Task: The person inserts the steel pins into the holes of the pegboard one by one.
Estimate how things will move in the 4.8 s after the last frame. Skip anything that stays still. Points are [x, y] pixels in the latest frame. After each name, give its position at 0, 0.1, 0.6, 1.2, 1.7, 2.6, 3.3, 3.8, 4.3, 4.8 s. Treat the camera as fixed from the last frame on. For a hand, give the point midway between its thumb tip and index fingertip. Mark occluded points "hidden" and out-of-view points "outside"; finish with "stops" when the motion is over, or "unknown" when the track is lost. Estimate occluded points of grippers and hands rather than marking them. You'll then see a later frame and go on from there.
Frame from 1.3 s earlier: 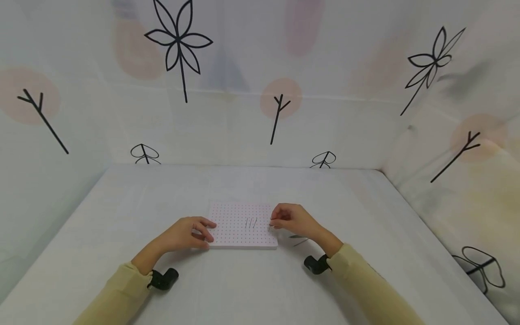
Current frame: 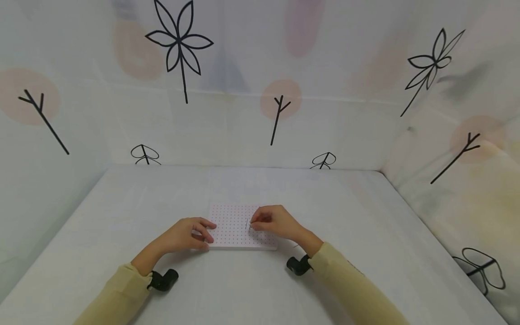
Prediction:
right hand: [258, 227] [258, 227] [256, 229] [256, 228] [264, 226] [289, 228] [304, 230] [308, 234] stops

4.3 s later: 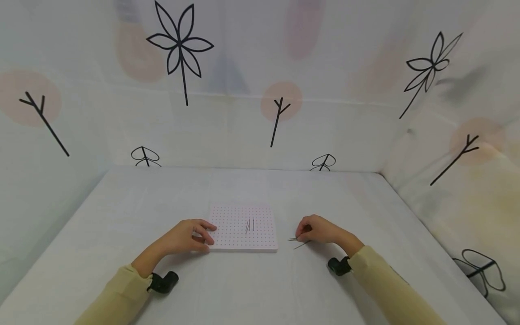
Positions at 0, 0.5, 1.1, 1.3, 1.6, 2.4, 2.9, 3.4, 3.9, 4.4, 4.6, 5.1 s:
thin steel pin: [299, 238] [298, 238] [295, 228] [292, 227] [288, 227] [277, 225] [268, 226] [262, 227] [256, 228] [251, 229] stops
right hand: [305, 239] [306, 237] [302, 228] [301, 227] [296, 225] [285, 223] [277, 224] [270, 226] [265, 227] [260, 230] [259, 232] [264, 230]

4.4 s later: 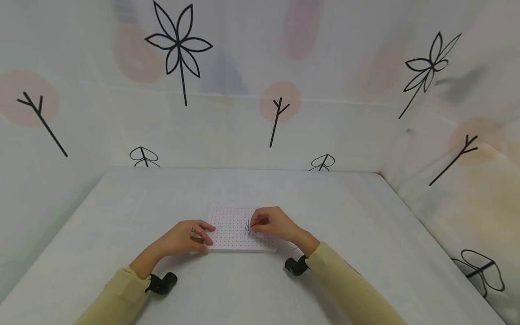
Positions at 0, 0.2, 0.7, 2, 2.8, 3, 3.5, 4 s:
right hand: [259, 230] [258, 232] [264, 231] [293, 234] [307, 239] stops

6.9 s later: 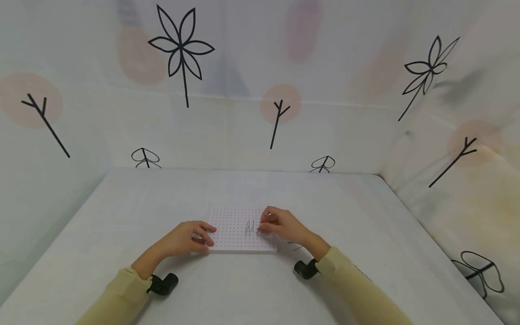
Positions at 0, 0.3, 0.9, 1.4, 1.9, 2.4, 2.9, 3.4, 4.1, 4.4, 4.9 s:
thin steel pin: hidden hidden hidden hidden hidden hidden hidden [296, 241] [294, 241] [292, 234] [289, 231]
right hand: [269, 227] [265, 228] [262, 231] [269, 232] [281, 232] [293, 236] [302, 241] [302, 243] [301, 241] [300, 235] [297, 232]

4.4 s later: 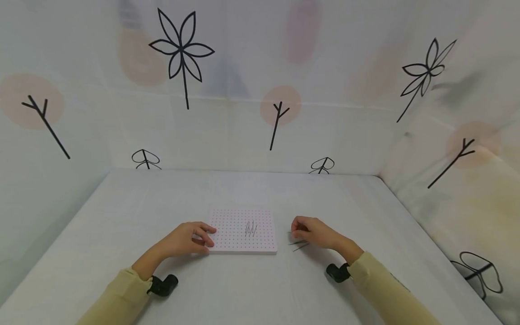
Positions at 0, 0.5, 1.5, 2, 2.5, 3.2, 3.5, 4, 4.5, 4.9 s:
thin steel pin: [292, 235] [289, 232] [273, 232] [265, 233] [259, 235] [248, 236] stops
right hand: [300, 236] [297, 232] [282, 230] [274, 231] [267, 233] [256, 235] stops

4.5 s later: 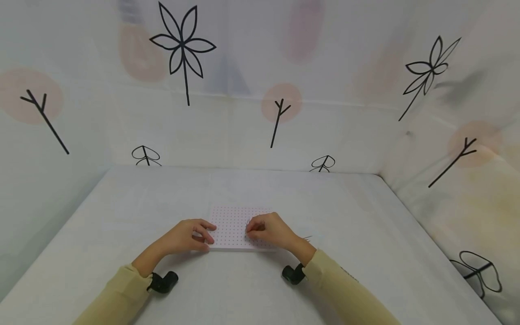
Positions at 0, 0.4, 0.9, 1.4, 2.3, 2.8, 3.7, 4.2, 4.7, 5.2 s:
thin steel pin: hidden hidden hidden hidden hidden hidden [300, 241] [296, 232] [290, 230] [282, 230]
right hand: [254, 236] [257, 234] [267, 232] [280, 234] [300, 239] [308, 239] [308, 241] [305, 233] [298, 230] [291, 228]

